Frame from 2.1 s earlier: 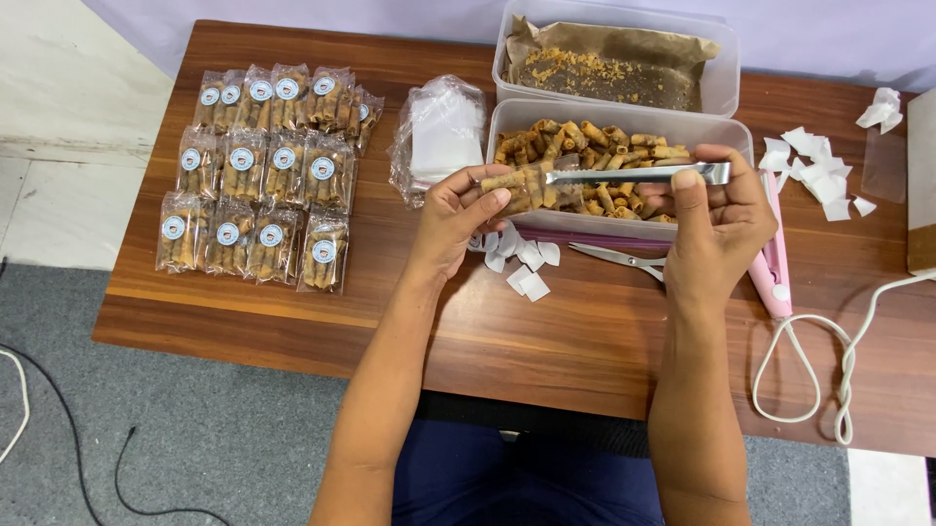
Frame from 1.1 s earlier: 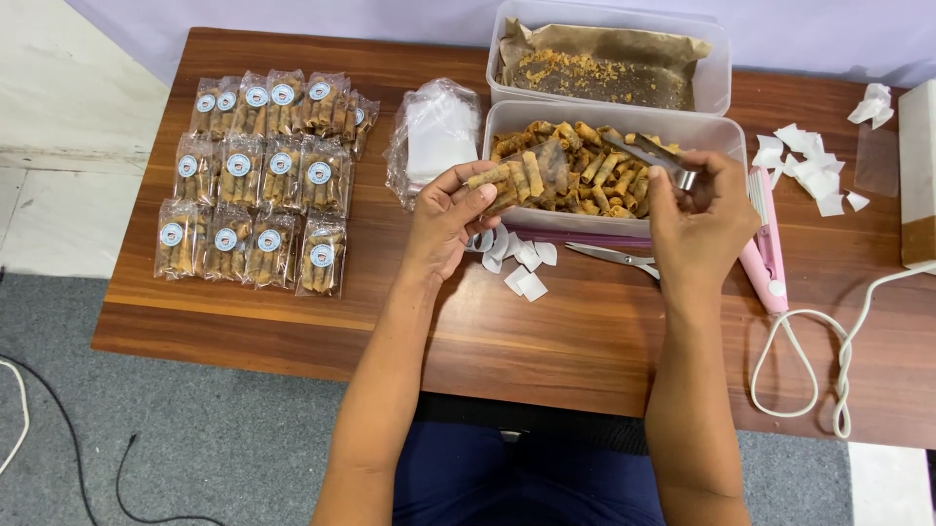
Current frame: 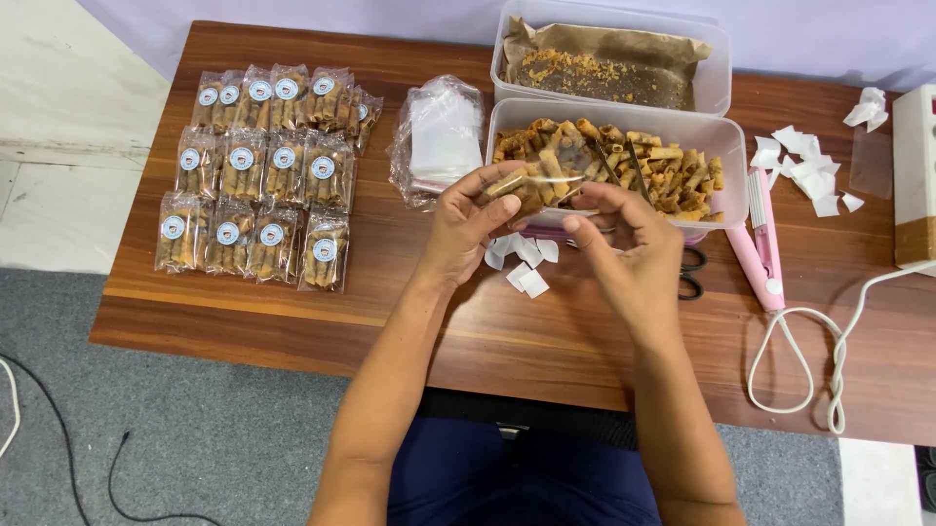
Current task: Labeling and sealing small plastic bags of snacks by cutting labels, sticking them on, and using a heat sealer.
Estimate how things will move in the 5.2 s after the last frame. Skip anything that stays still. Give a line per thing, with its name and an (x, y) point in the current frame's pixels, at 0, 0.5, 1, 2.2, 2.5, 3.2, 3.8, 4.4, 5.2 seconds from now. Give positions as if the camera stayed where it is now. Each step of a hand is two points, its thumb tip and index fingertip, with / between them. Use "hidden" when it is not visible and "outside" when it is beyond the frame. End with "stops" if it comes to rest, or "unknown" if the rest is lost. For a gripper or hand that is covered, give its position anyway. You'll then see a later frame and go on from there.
small clear bag of snack rolls: (535, 178) (574, 237) (598, 290) (594, 282) (591, 279) (589, 280) (585, 289) (590, 292) (592, 284)
pink heat sealer: (759, 244) (759, 244) (759, 244) (763, 233) (769, 232) (692, 278) (655, 276) stops
left hand: (520, 200)/(518, 166) (568, 260)/(563, 218) (600, 302)/(601, 272) (592, 294)/(595, 267) stops
right hand: (566, 220)/(582, 188) (581, 245)/(590, 226) (608, 279)/(609, 261) (732, 258)/(770, 270) (749, 253)/(781, 266) (717, 318)/(715, 259) (685, 314)/(678, 256) (686, 309)/(676, 258) (686, 302)/(674, 258)

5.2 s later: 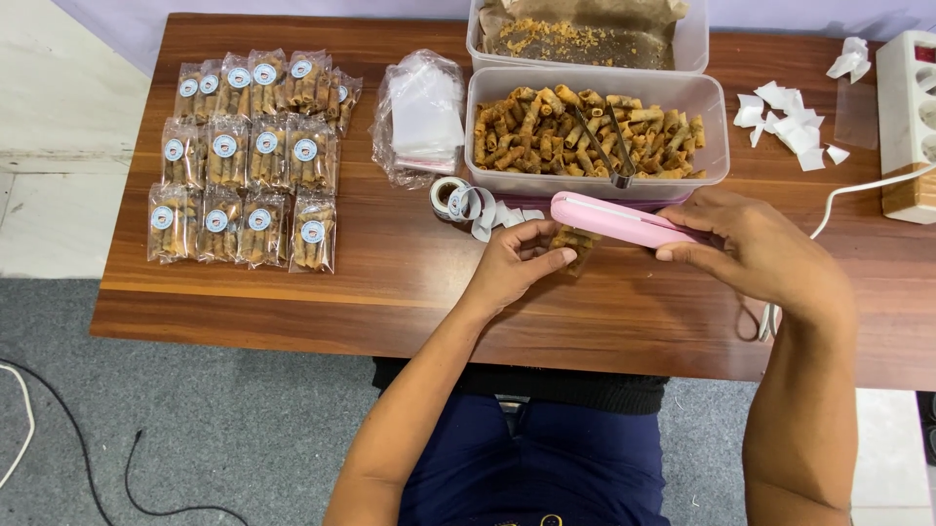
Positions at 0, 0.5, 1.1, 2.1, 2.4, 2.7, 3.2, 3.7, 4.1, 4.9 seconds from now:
pink heat sealer: (626, 224) (625, 224) (642, 211) (623, 221) (622, 220) (623, 219) (624, 221) (741, 160) (777, 165) (740, 179)
right hand: (666, 254)/(654, 214) (665, 257)/(648, 223) (683, 250)/(662, 206) (660, 250)/(644, 218) (661, 249)/(646, 213) (660, 248)/(648, 211) (660, 251)/(643, 218) (762, 221)/(773, 171) (766, 201)/(800, 210) (722, 206)/(736, 183)

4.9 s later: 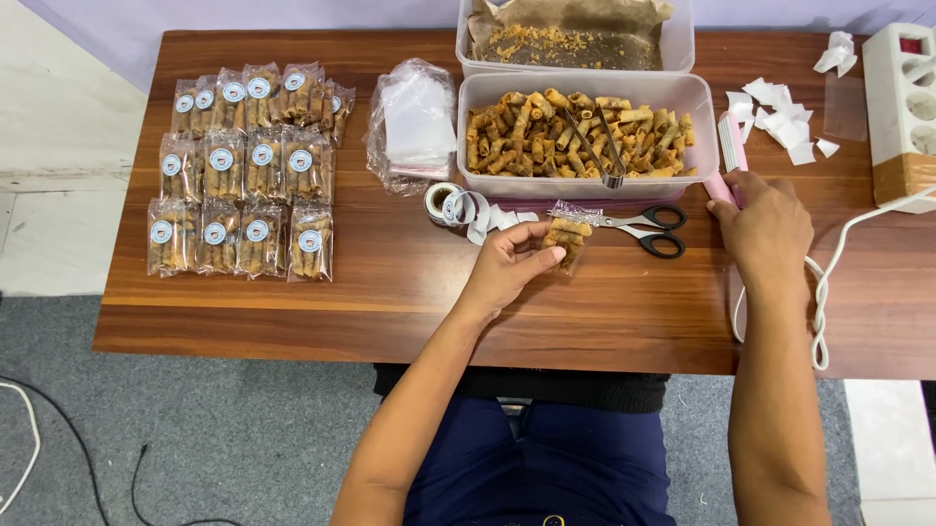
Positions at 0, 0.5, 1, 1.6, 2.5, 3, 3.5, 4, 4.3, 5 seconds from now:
small clear bag of snack rolls: (567, 238) (566, 236) (561, 233) (542, 263) (552, 271) (548, 276) (535, 276) stops
left hand: (562, 253)/(567, 226) (562, 252)/(564, 224) (566, 248)/(560, 221) (542, 230)/(545, 216) (544, 245)/(547, 230) (542, 242)/(544, 237) (474, 220)/(481, 206) (493, 230)/(499, 210) (492, 232)/(502, 205) (498, 225)/(499, 207)
right hand: (713, 202)/(727, 180) (711, 204)/(733, 182) (577, 238)/(587, 207) (543, 244)/(544, 230) (556, 235)/(555, 232) (553, 231)/(558, 222) (491, 232)/(482, 213) (507, 219)/(503, 225) (508, 226)/(512, 242) (666, 248)/(656, 220)

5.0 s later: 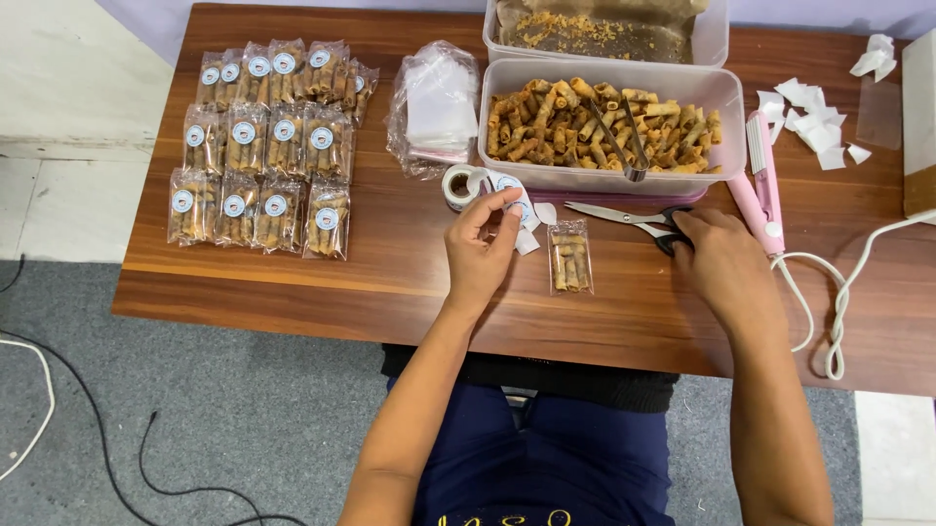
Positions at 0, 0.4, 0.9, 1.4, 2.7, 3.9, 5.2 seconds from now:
black-handled scissors: (638, 222) (638, 235) (638, 239) (596, 225) (556, 224) stops
roll of sticker labels: (465, 186) (461, 184) (455, 179) (452, 171) (455, 180) stops
single round blue label: (522, 215) (517, 203) (503, 193) (485, 190) (503, 217) stops
left hand: (516, 210)/(518, 192) (519, 201)/(524, 183) (502, 192)/(509, 172) (489, 195)/(498, 166) (511, 224)/(517, 174) (512, 227)/(519, 173) (513, 234)/(519, 179)
right hand: (685, 245)/(675, 216) (681, 264)/(706, 267) (677, 283)/(658, 277) (613, 275)/(605, 251) (584, 267)/(583, 259) (582, 270)/(580, 258) (579, 274)/(585, 264)

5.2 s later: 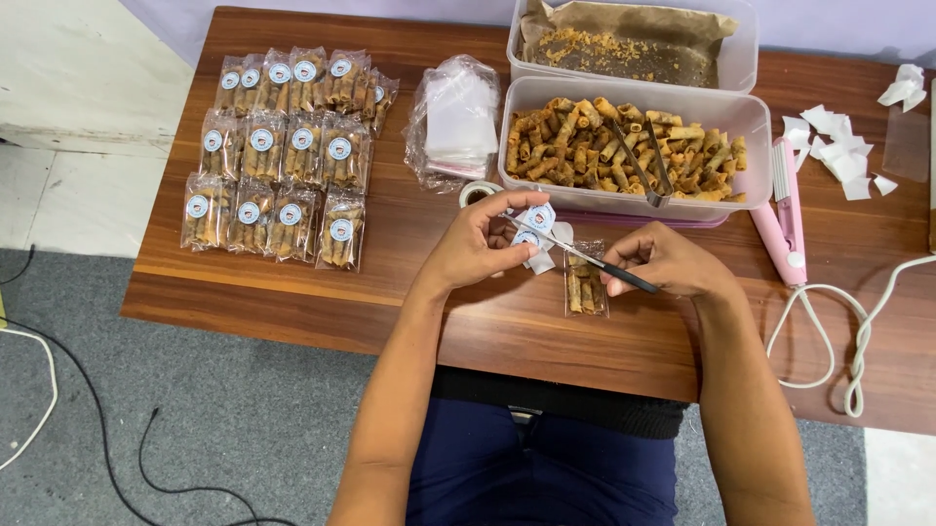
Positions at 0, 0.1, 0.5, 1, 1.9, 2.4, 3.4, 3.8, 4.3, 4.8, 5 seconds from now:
black-handled scissors: (581, 254) (581, 254) (580, 254) (578, 256) (576, 253) (576, 255) (649, 256) (666, 250) (650, 245) stops
left hand: (535, 252)/(543, 197) (535, 251)/(543, 196) (536, 251)/(542, 195) (538, 256)/(544, 200) (538, 257)/(542, 201) (539, 261)/(544, 206) (532, 245)/(538, 199) (534, 246)/(540, 199) (539, 253)/(548, 215) stops
right hand: (600, 295)/(605, 285) (599, 296)/(604, 286) (600, 294)/(605, 286) (598, 300)/(599, 287) (600, 295)/(602, 285) (599, 294)/(603, 287) (689, 281)/(687, 258) (710, 276)/(709, 251) (697, 274)/(706, 265) (711, 268)/(714, 265) (720, 267)/(711, 262)

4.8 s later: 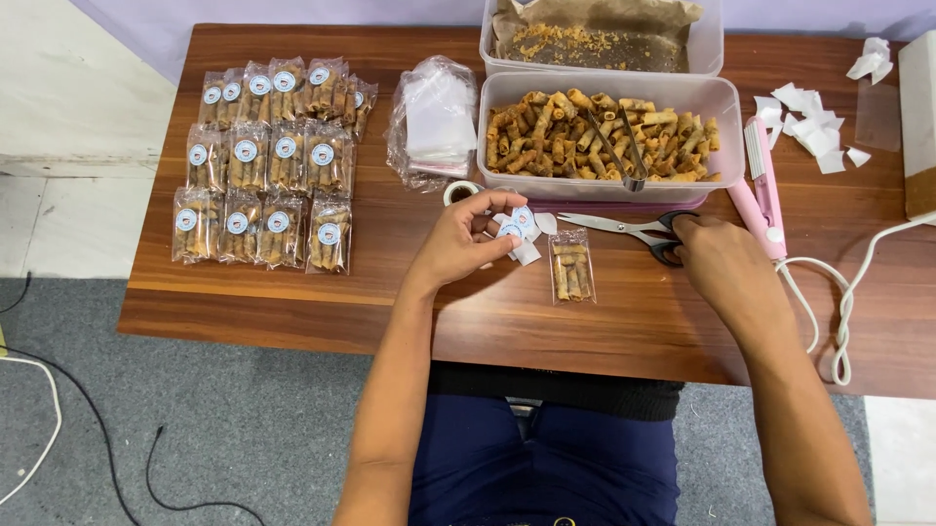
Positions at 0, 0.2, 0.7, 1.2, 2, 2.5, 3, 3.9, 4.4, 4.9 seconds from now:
black-handled scissors: (630, 229) (629, 229) (631, 230) (630, 227) (673, 227) stops
single round blue label: (510, 232) (504, 235) (526, 229) (555, 217) (568, 196) (566, 199) stops
left hand: (518, 242)/(525, 207) (513, 246)/(525, 208) (535, 230)/(530, 220) (559, 216)/(557, 206) (557, 192)/(556, 175) (552, 195)/(548, 177) (554, 193)/(551, 179) (560, 195)/(561, 175) stops
right hand: (692, 251)/(695, 248) (700, 249)/(692, 245) (707, 250)/(685, 238) (654, 229)/(656, 207) (580, 197)/(584, 163) (573, 200)/(578, 168) (571, 200)/(575, 182) (571, 192)/(573, 181) (573, 193)/(572, 187) (571, 195)/(571, 194)

